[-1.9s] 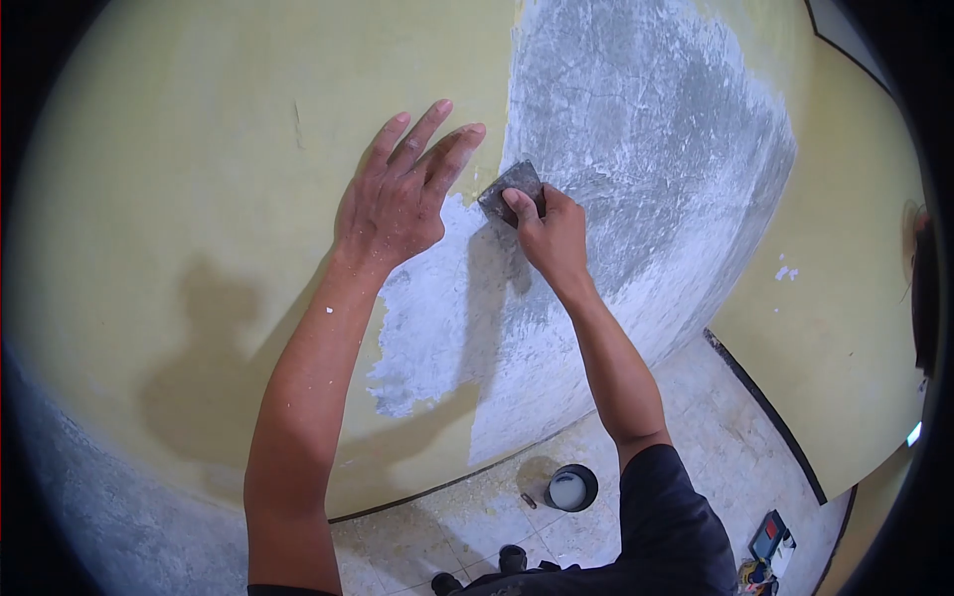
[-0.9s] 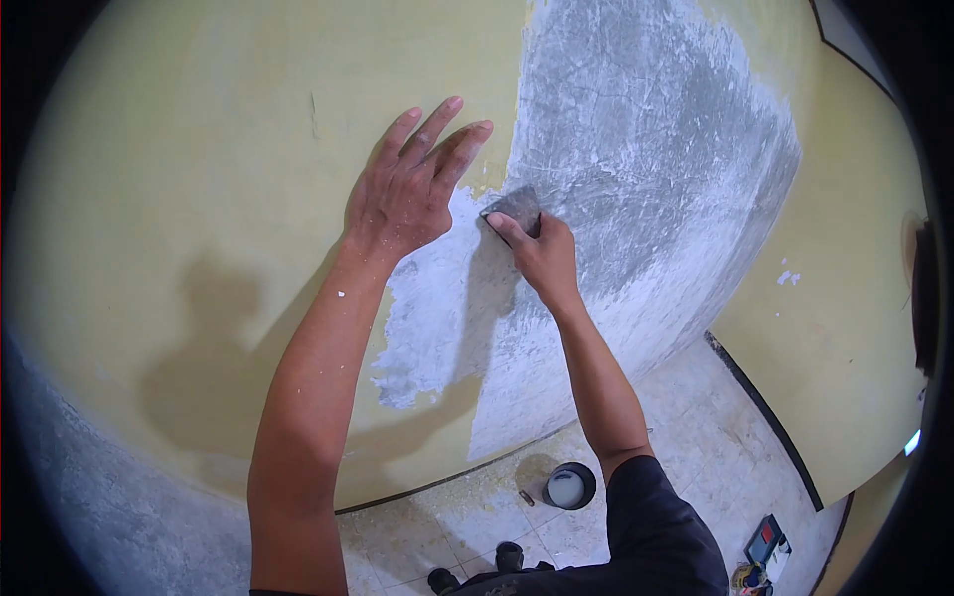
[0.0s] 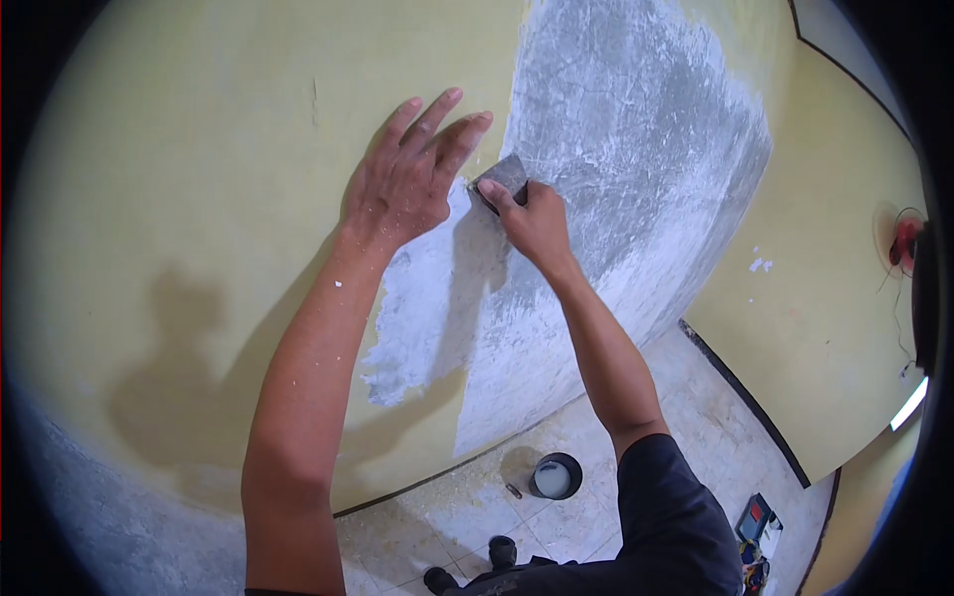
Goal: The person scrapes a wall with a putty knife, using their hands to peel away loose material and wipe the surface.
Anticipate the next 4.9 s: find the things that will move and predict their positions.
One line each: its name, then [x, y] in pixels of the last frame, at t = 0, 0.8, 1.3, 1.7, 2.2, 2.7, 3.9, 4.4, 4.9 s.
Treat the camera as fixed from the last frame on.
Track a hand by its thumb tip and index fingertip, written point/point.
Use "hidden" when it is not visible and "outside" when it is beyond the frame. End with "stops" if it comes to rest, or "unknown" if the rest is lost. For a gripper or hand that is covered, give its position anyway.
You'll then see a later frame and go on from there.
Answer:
metal putty knife with wooden handle: [505, 185] [539, 488] [506, 210] [507, 215] [509, 207] [508, 207] [488, 207] [491, 188] [492, 196]
left hand: [431, 159]/[488, 115] [433, 155]/[488, 121] [431, 159]/[487, 120] [432, 160]/[483, 119] [429, 163]/[482, 121] [441, 163]/[483, 123] [422, 155]/[479, 117] [406, 154]/[476, 113] [404, 157]/[470, 110]
right hand: [483, 186]/[517, 211] [536, 499]/[541, 516] [507, 212]/[521, 258] [507, 214]/[528, 260] [507, 208]/[527, 243] [505, 214]/[525, 242] [485, 199]/[492, 235] [485, 180]/[491, 218] [491, 197]/[493, 229]

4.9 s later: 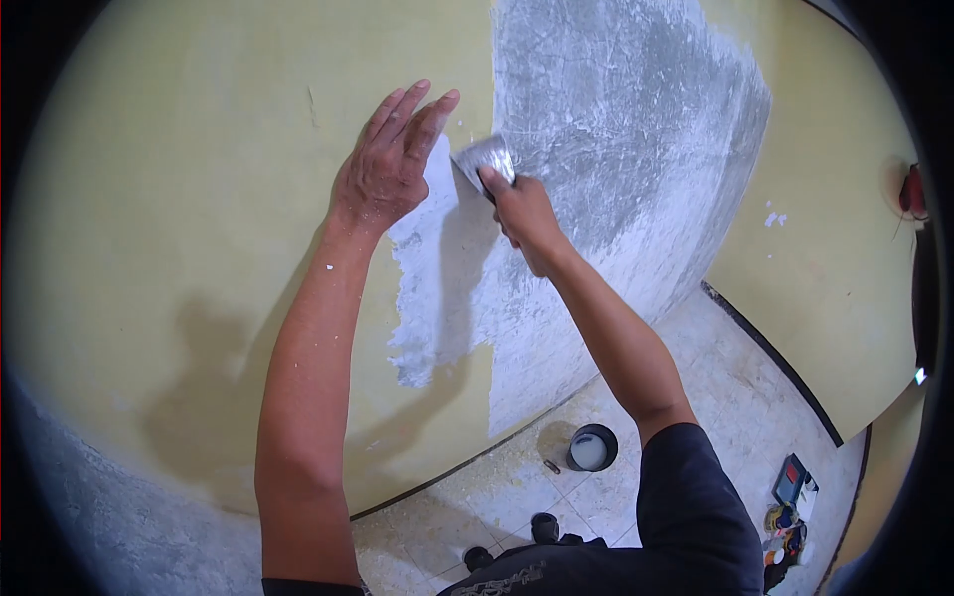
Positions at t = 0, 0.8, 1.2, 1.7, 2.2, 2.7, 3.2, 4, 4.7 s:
metal putty knife with wooden handle: [489, 170] [507, 173] [511, 180] [507, 171] [504, 172] [505, 168] [510, 163] [506, 164] [620, 443]
left hand: [400, 144]/[452, 93] [411, 135]/[454, 84] [414, 143]/[455, 94] [401, 142]/[455, 92] [417, 136]/[457, 89] [413, 141]/[456, 93] [417, 136]/[456, 89] [407, 146]/[460, 95] [532, 375]/[540, 353]
right hand: [488, 171]/[494, 202] [505, 173]/[521, 202] [509, 179]/[524, 206] [507, 171]/[522, 202] [505, 175]/[518, 208] [502, 171]/[517, 206] [511, 167]/[531, 192] [508, 167]/[530, 191] [615, 439]/[612, 464]

